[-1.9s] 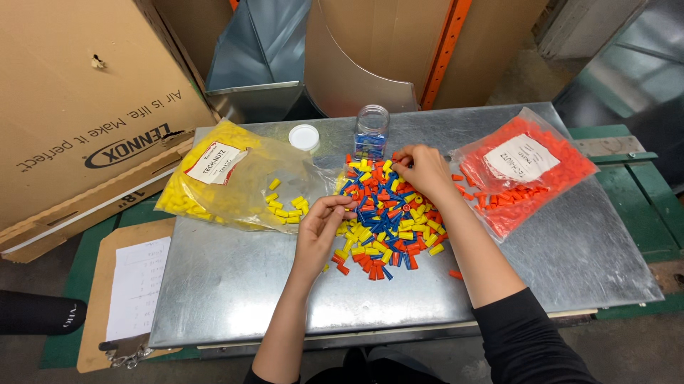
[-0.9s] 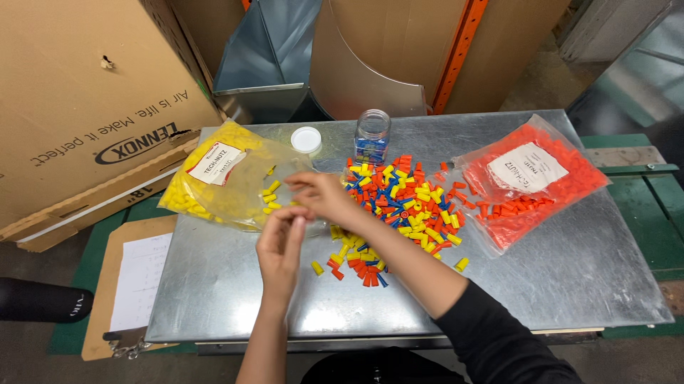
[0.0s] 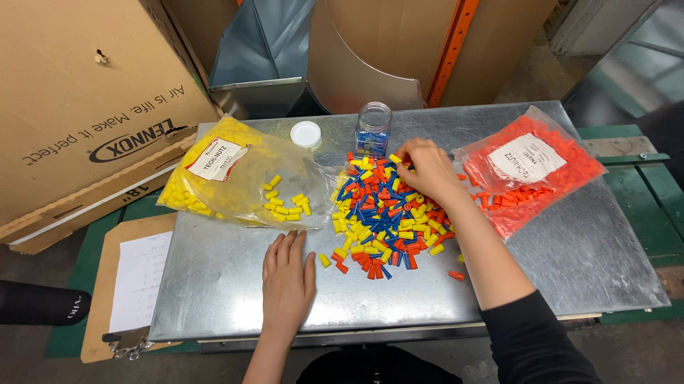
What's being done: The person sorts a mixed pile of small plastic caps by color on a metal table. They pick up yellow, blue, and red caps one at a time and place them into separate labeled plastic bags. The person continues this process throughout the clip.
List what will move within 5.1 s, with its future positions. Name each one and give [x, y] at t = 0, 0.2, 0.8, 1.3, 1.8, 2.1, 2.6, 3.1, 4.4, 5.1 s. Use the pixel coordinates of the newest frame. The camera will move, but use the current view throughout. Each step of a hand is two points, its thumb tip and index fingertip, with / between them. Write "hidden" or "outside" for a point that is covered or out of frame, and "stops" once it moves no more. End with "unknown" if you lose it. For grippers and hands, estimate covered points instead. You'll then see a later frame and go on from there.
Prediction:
yellow plastic cap: [395, 159] [360, 172] hidden hidden hidden hidden hidden hidden hidden hidden
yellow plastic cap: hidden hidden hidden [364, 163] [288, 194] hidden hidden hidden hidden hidden
blue plastic cap: hidden hidden hidden hidden hidden hidden hidden hidden [355, 167] [385, 125]
right hand: [398, 167]/[398, 160] [363, 179]/[361, 171] [360, 167]/[358, 161] [364, 168]/[370, 163] [294, 199]/[299, 196] [323, 183]/[323, 181] [358, 171]/[355, 164] [351, 173]/[353, 173] [345, 170]/[366, 174] [389, 124]/[387, 126]

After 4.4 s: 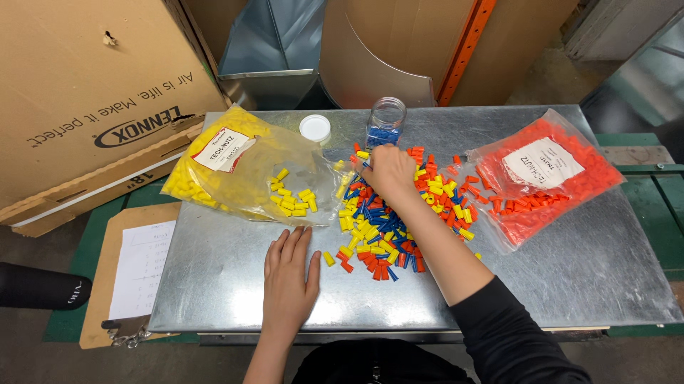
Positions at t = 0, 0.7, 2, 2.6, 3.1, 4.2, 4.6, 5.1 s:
blue plastic cap: [366, 163] [400, 121] hidden hidden hidden hidden hidden hidden
blue plastic cap: hidden hidden hidden [399, 172] [406, 138] hidden hidden hidden
red plastic cap: [357, 147] [357, 147] [357, 147] [357, 147] [357, 147] [408, 168] [428, 176] hidden
right hand: [355, 165]/[376, 171] [404, 121]/[402, 122] [395, 117]/[392, 105] [405, 180]/[399, 173] [415, 142]/[408, 140] [355, 160]/[349, 146] [426, 183]/[425, 166] [519, 201]/[508, 194]

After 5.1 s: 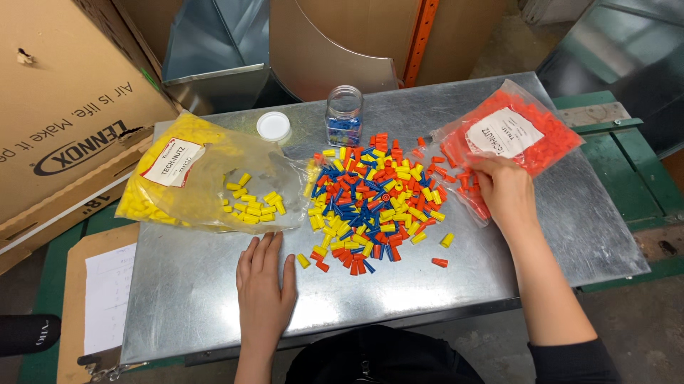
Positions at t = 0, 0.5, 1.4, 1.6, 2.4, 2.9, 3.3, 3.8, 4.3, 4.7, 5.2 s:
red plastic cap: [437, 160] [437, 160] [469, 168] [472, 169] hidden hidden hidden hidden hidden hidden hidden
right hand: [483, 177]/[472, 171] [436, 184]/[437, 174] [464, 173]/[462, 173] [462, 173]/[463, 169] [442, 161]/[431, 153] [441, 158]/[440, 152] [440, 157]/[436, 151] [453, 170]/[449, 165] [432, 140]/[438, 137] [428, 135]/[439, 135] [456, 190]/[463, 183]

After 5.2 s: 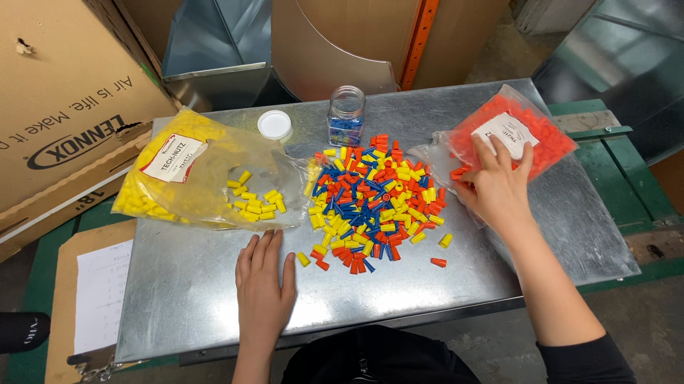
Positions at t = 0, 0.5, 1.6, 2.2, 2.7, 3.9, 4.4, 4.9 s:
red plastic cap: hidden hidden hidden hidden hidden hidden [380, 143] [409, 149]
right hand: [455, 190]/[462, 184] [403, 152]/[404, 142] [385, 91]/[376, 85] [400, 139]/[400, 129] [487, 157]/[483, 155] [482, 165]/[474, 157] [383, 139]/[382, 126] [405, 152]/[402, 143]

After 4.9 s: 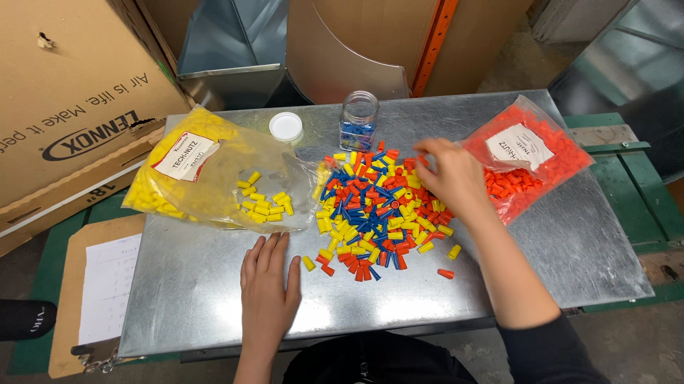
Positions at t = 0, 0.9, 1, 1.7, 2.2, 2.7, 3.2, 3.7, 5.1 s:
blue plastic cap: hidden hidden hidden hidden [379, 166] [366, 101] hidden hidden hidden
right hand: [417, 161]/[414, 152] [366, 173]/[367, 160] [374, 171]/[367, 166] [378, 170]/[371, 168] [377, 174]/[374, 167] [370, 109]/[366, 101] [420, 177]/[415, 171] [412, 183]/[414, 179] [337, 152]/[325, 147]

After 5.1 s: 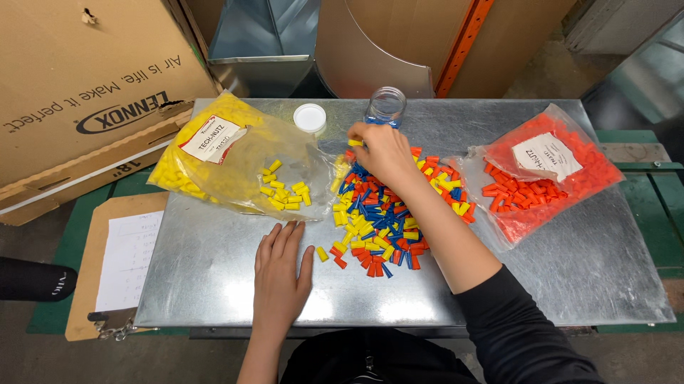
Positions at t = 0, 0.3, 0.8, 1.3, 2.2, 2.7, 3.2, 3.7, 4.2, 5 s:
yellow plastic cap: [355, 142] [279, 168] hidden hidden hidden hidden hidden hidden hidden hidden
yellow plastic cap: hidden hidden hidden hidden hidden [344, 173] [276, 180] hidden hidden hidden
right hand: [361, 146]/[349, 141] [286, 170]/[288, 164] [345, 155]/[336, 158] [329, 166]/[328, 159] [344, 162]/[340, 163] [346, 173]/[347, 172] [277, 185]/[279, 177] [364, 150]/[357, 145] [449, 178]/[441, 184] [370, 156]/[360, 154]

